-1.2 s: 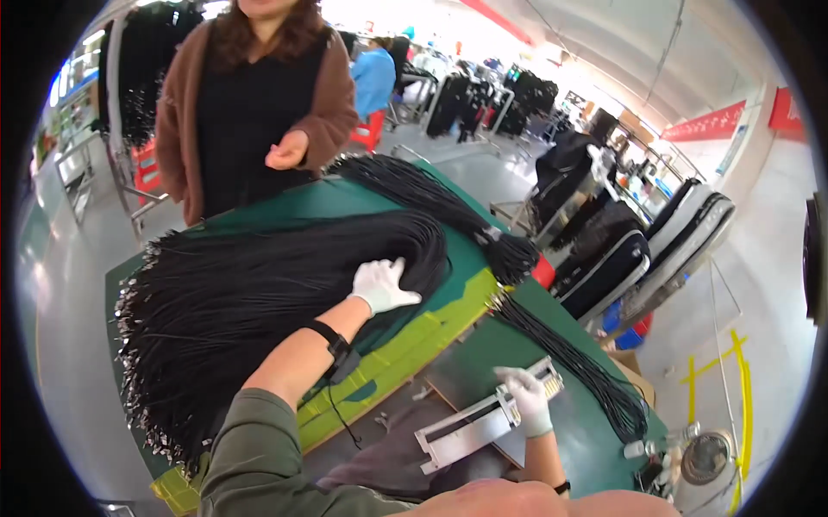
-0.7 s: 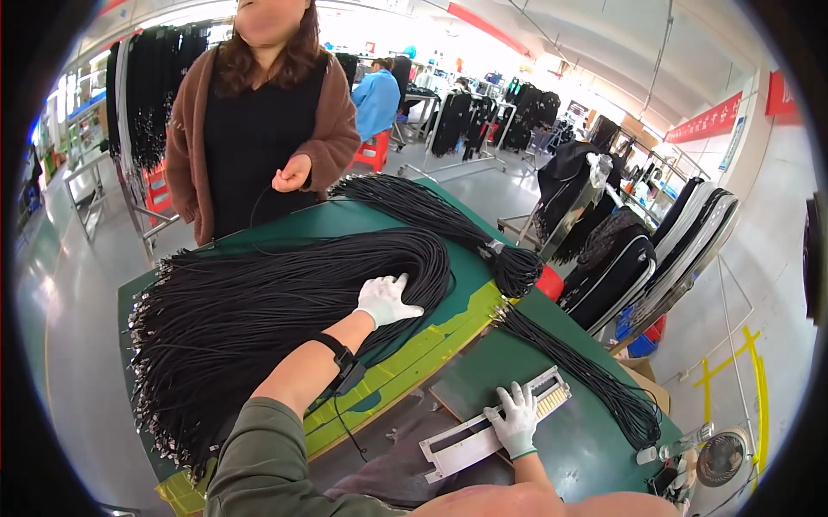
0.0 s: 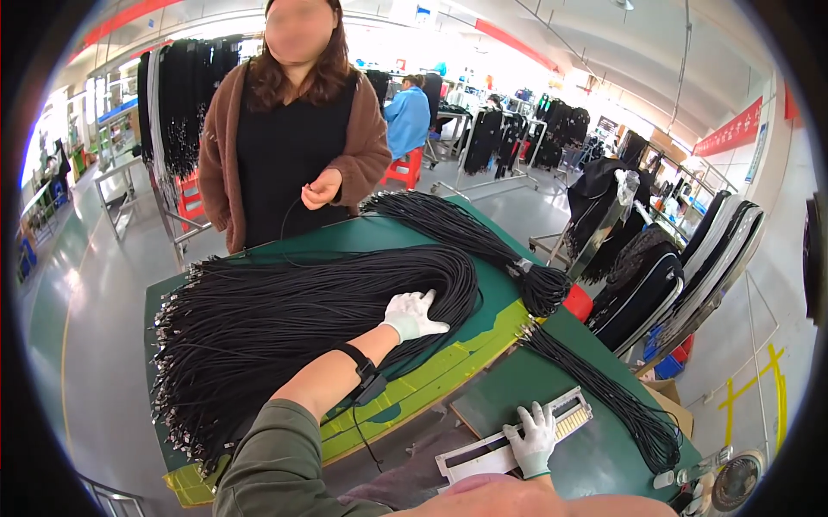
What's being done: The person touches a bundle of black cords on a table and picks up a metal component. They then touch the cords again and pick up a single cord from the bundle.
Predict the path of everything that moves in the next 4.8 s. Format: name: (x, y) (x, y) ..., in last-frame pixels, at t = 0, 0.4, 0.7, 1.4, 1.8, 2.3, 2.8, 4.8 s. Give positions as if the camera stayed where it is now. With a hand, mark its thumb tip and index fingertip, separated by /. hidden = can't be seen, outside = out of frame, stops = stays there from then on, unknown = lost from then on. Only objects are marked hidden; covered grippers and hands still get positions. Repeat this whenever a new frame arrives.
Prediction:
right hand: (506, 430)/(523, 412) (509, 428)/(526, 411) (517, 430)/(531, 415) (525, 431)/(538, 415) (517, 429)/(530, 415) stops

